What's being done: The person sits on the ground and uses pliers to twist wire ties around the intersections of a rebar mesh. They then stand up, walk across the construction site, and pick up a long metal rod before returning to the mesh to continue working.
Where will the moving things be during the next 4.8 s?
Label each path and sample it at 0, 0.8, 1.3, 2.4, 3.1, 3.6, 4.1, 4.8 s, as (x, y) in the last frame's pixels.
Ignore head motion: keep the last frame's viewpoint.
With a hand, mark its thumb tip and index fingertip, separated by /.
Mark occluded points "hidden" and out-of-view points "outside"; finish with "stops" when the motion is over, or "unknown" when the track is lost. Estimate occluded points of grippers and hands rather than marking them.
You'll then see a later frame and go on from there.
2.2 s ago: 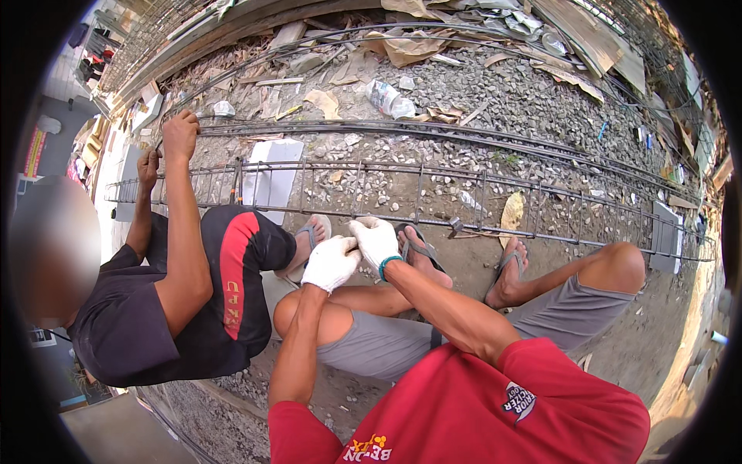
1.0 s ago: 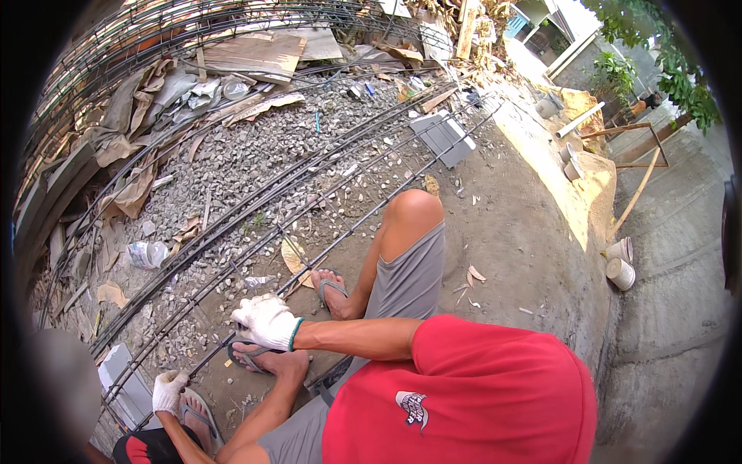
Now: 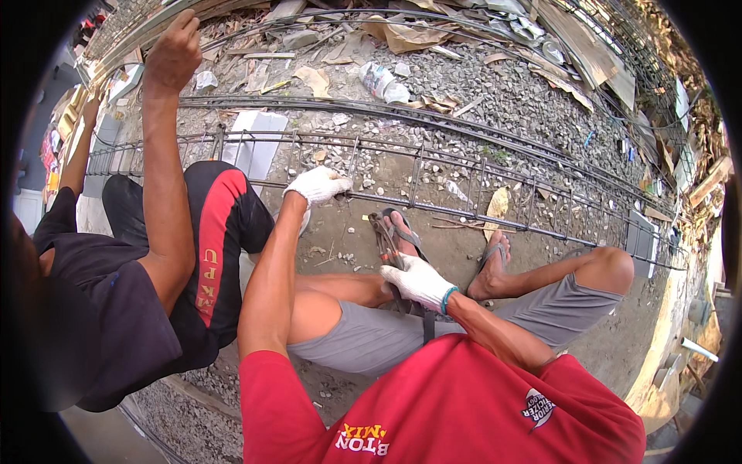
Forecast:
metal pliers: (388, 245) (354, 222) (353, 220) (355, 225) (349, 236) (354, 243) (353, 251) (362, 229)
left hand: (349, 185)/(341, 187) (349, 183)/(340, 183) (346, 183)/(338, 183) (341, 186)/(335, 187) (339, 186)/(332, 188) (338, 186)/(332, 189) (344, 206)/(352, 215) (336, 216)/(339, 216)
right hand: (387, 270)/(385, 263) (354, 260)/(378, 222) (360, 250)/(370, 217) (359, 252)/(364, 253) (352, 257)/(345, 244) (350, 251)/(344, 255) (351, 259)/(349, 261) (374, 256)/(377, 225)

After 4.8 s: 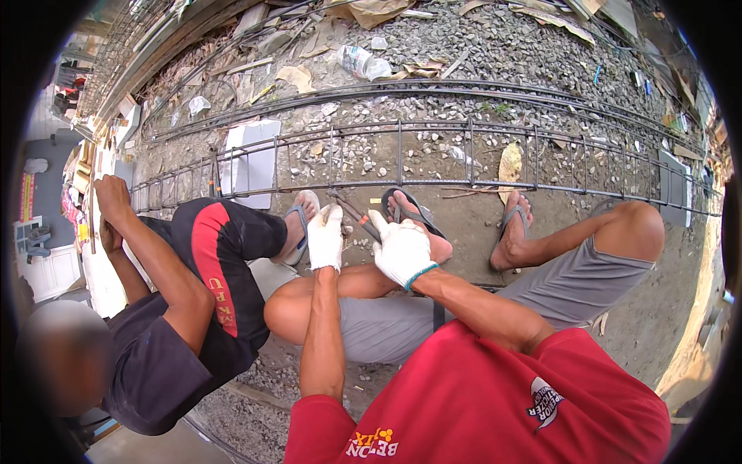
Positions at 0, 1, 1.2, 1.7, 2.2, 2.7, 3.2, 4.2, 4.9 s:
metal pliers: (361, 218) (357, 222) (362, 217) (354, 233) (358, 230) (364, 225) (371, 227) (669, 247) (601, 220)
left hand: (337, 209)/(341, 208) (344, 220)/(341, 212) (349, 222)/(345, 214) (350, 208)/(358, 209) (360, 200)/(364, 207) (356, 195)/(365, 204) (361, 194)/(364, 199) (464, 239)/(454, 217) (487, 264)/(479, 253)
right hand: (380, 242)/(377, 210) (362, 246)/(367, 224) (372, 243)/(376, 225) (358, 249)/(361, 253) (359, 255)/(366, 242) (369, 257)/(383, 233) (375, 250)/(378, 244) (679, 225)/(670, 211) (577, 266)/(572, 271)

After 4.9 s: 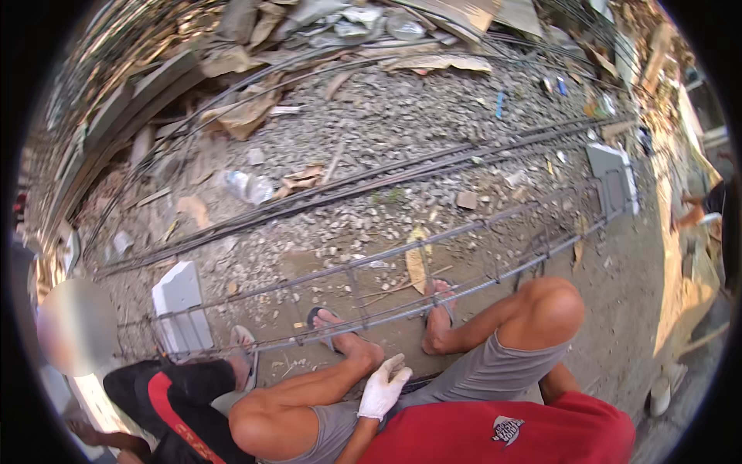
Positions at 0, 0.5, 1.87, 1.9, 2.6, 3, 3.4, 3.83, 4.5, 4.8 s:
left hand: (408, 371)/(400, 357) (420, 417)/(419, 412) outside outside outside outside outside outside unknown
right hand: (512, 320)/(508, 324) (533, 377)/(532, 381) (649, 307)/(627, 298) (646, 290)/(624, 284) (61, 116)/(120, 111) unknown

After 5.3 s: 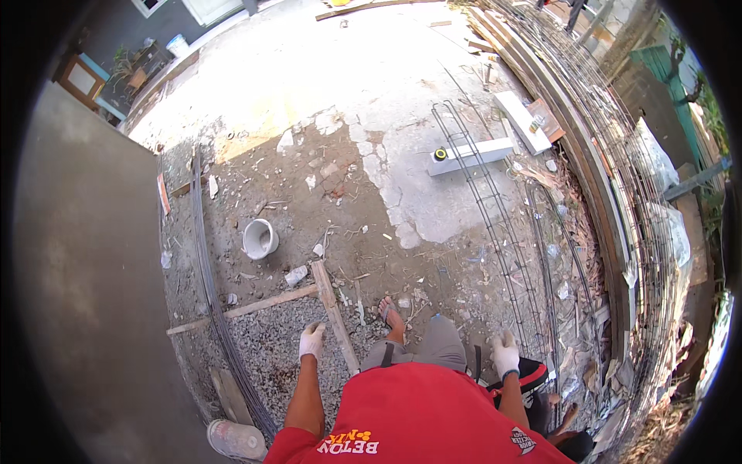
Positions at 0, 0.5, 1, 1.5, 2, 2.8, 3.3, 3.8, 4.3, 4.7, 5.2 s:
left hand: (321, 324)/(322, 322) (316, 279)/(315, 280) (331, 173)/(331, 180) (306, 111)/(305, 115) (353, 31)/(352, 37) (341, 22)/(340, 25) outside/(364, 2) (378, 13)/(376, 19) outside outside outside
right hand: (496, 339)/(503, 332) (472, 312)/(477, 317) (505, 128)/(510, 133) (442, 135)/(446, 145) (464, 61)/(466, 68) (427, 39)/(429, 48) (442, 8)/(443, 12) outside outside outside outside

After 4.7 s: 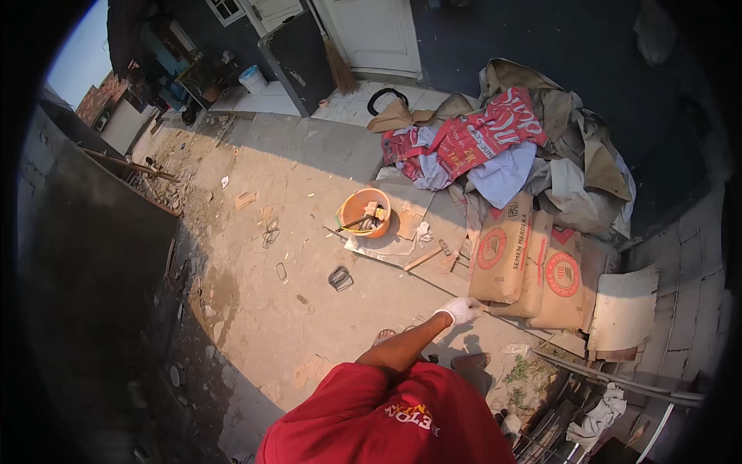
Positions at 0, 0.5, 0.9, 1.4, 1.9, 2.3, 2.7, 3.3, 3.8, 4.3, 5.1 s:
brown paper scrap: hidden (655, 424) (655, 424) (646, 422) (657, 408) (591, 316) (538, 312) (421, 345) (358, 439) outside (255, 452)
thin tie wire: hidden hidden hidden hidden (656, 412) (581, 335) (534, 333) (442, 357) (411, 409) (354, 427) (234, 408)
left hand: (479, 313)/(477, 305) (413, 318)/(412, 320) (507, 244)/(505, 243) (461, 302)/(459, 303) (489, 308)/(487, 307) (588, 331)/(580, 327) (521, 342)/(529, 345) (422, 361)/(428, 353) (396, 423)/(393, 416) (334, 446)/(332, 440) (249, 423)/(249, 420)
right hand: (528, 400)/(521, 405) (549, 427)/(546, 429) (623, 437)/(622, 438) (657, 431)/(664, 425) (652, 418)/(655, 416) (584, 344)/(582, 344) (547, 338)/(544, 333) (464, 348)/(461, 342) (432, 393)/(428, 389) (369, 407)/(370, 407) (214, 399)/(214, 396)

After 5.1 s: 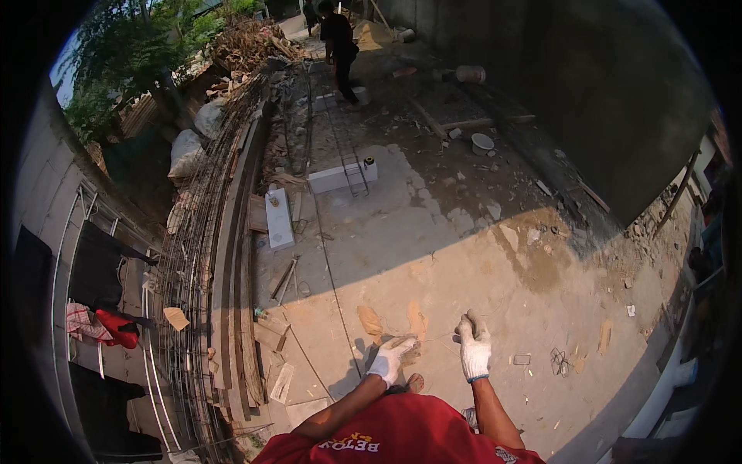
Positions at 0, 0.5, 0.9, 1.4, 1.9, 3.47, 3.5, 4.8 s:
brown paper scrap: (370, 320) (423, 246) hidden hidden hidden hidden hidden hidden
thin tie wire: (438, 338) (452, 248) hidden hidden hidden (373, 190) (373, 190) (371, 184)
left hand: (409, 342)/(413, 338) (444, 257)/(448, 267) (371, 222)/(373, 228) (345, 254)/(347, 256) (346, 199)/(348, 205) (375, 184)/(371, 186) stops
right hand: (465, 323)/(468, 313) (463, 220)/(467, 210) (467, 184)/(468, 183) (420, 140)/(418, 139) (388, 133)/(388, 134) (371, 193)/(371, 194) (371, 193)/(371, 194) (372, 180)/(372, 181)

